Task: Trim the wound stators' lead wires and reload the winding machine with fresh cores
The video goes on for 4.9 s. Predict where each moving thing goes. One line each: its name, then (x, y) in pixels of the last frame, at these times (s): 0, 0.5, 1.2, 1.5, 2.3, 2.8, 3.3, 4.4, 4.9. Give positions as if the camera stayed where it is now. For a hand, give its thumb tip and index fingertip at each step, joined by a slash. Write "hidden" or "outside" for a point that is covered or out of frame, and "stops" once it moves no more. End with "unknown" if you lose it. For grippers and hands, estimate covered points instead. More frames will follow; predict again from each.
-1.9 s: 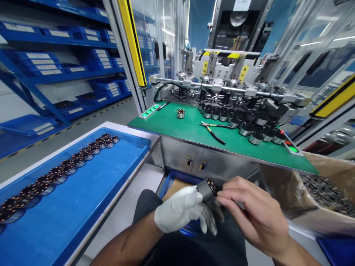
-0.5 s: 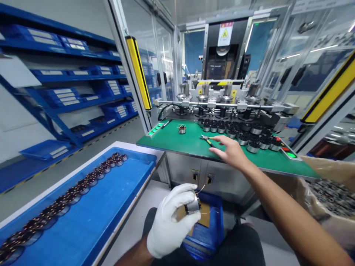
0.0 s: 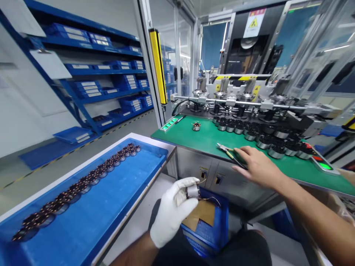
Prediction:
copper-wound stator: (192, 192) (203, 197) (204, 200) (204, 200) (206, 204) (203, 204) (147, 187) hidden hidden
wire cutters with black and yellow handles: (230, 154) (227, 240) (227, 235) (223, 233) (227, 228) (225, 230) (226, 194) (217, 140) (221, 138)
left hand: (197, 200)/(194, 181) (205, 203)/(205, 191) (203, 204)/(206, 194) (203, 205)/(206, 194) (212, 221)/(210, 193) (209, 214)/(207, 194) (150, 191)/(154, 180) (147, 138)/(144, 134) (200, 129)/(197, 125)
right hand: (234, 164)/(234, 151) outside/(222, 229) (232, 263)/(219, 221) (230, 255)/(218, 221) (240, 264)/(220, 221) (228, 250)/(217, 217) (232, 204)/(222, 184) (219, 144)/(222, 141) (221, 141)/(222, 139)

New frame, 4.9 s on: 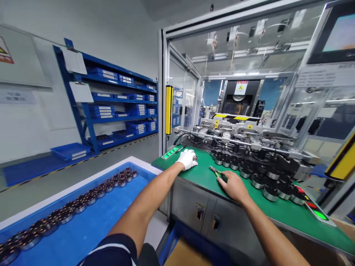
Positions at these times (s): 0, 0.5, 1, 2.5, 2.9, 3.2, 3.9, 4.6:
copper-wound stator: (195, 157) (191, 221) (187, 230) outside (198, 254) (200, 261) outside outside
left hand: (199, 162)/(197, 158) (182, 229)/(195, 220) (192, 253)/(189, 235) outside/(209, 238) (208, 265)/(203, 238) outside/(209, 253) outside outside/(212, 265)
right hand: (218, 176)/(219, 174) (194, 234)/(195, 234) unknown

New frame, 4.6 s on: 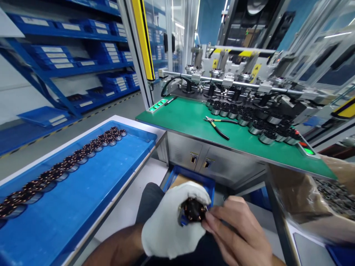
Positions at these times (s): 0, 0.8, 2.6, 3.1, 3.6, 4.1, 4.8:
wire cutters with black and yellow handles: (215, 124) (215, 124) (215, 124) (215, 124) (215, 124) (215, 126) (204, 217)
copper-wound stator: (194, 210) (199, 195) (193, 198) (198, 196) (192, 192) (177, 181) (180, 182)
left hand: (206, 220)/(205, 203) (195, 199)/(202, 196) (192, 208)/(197, 182) (201, 213)/(204, 202) (191, 203)/(194, 187) (180, 187)/(178, 172) (180, 186)/(180, 176)
right hand: (207, 222)/(204, 220) (215, 203)/(211, 205) (208, 195)/(206, 198) (206, 186)/(207, 197) (211, 150)/(212, 147) (215, 135)/(219, 127) (203, 233)/(198, 203)

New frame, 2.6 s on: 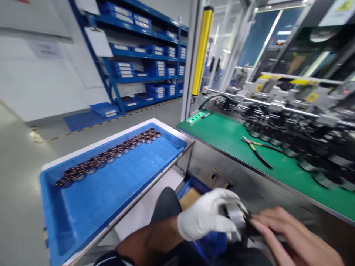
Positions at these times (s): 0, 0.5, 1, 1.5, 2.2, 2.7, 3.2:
wire cutters with black and yellow handles: (254, 147) (254, 147) (254, 147) (255, 148) (233, 245) (236, 237) (241, 238)
copper-wound stator: (235, 219) (240, 219) (233, 211) (219, 195) (220, 196) (220, 199) (220, 204)
left hand: (235, 229)/(235, 202) (238, 238)/(243, 228) (228, 223)/(238, 208) (222, 202)/(220, 186) (218, 201)/(223, 190) (219, 203)/(224, 192) (219, 212)/(222, 194)
right hand: (258, 222)/(254, 224) (255, 211)/(255, 223) (257, 174)/(258, 171) (255, 157)/(259, 150) (229, 264)/(228, 226) (235, 250)/(230, 218) outside/(232, 226)

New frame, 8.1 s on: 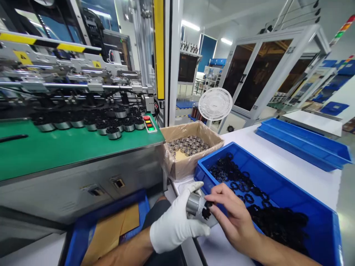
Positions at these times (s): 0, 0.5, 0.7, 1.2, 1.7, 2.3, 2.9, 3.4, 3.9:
steel stator core: (194, 205) (194, 205) (194, 205) (195, 202) (203, 200) (188, 207) (197, 199) (194, 202) (194, 205)
black plastic insulator ring: (207, 210) (201, 207) (200, 207) (201, 205) (192, 206) (181, 207) (192, 200) (188, 201) (189, 203)
black plastic insulator ring: hidden hidden hidden hidden hidden (227, 172) (206, 195) (201, 205) (201, 208)
left hand: (211, 233)/(202, 186) (209, 223)/(203, 186) (208, 225)/(202, 188) (199, 207)/(200, 187) (207, 209)/(208, 194) (202, 223)/(198, 196) (212, 207)/(204, 191) (212, 220)/(200, 190) (213, 226)/(202, 190)
right hand: (213, 206)/(207, 200) (209, 216)/(204, 200) (208, 218)/(203, 202) (202, 220)/(200, 202) (225, 176)/(225, 172) (225, 174)/(223, 171) (211, 202)/(208, 197) (209, 214)/(205, 197) (211, 215)/(204, 202)

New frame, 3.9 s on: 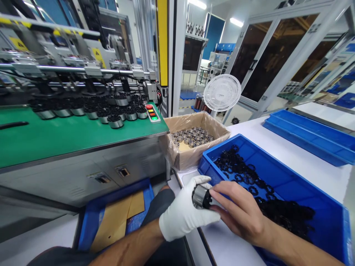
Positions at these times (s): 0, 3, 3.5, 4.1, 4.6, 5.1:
steel stator core: hidden hidden (202, 166) (209, 185) (209, 183) (209, 188)
black plastic insulator ring: hidden (229, 172) (226, 177) (216, 188) (216, 183) hidden
right hand: (217, 206)/(211, 194) (228, 172)/(227, 175) (234, 174)/(229, 168) (227, 200)/(222, 183) (219, 196)/(218, 179) (226, 171)/(227, 168)

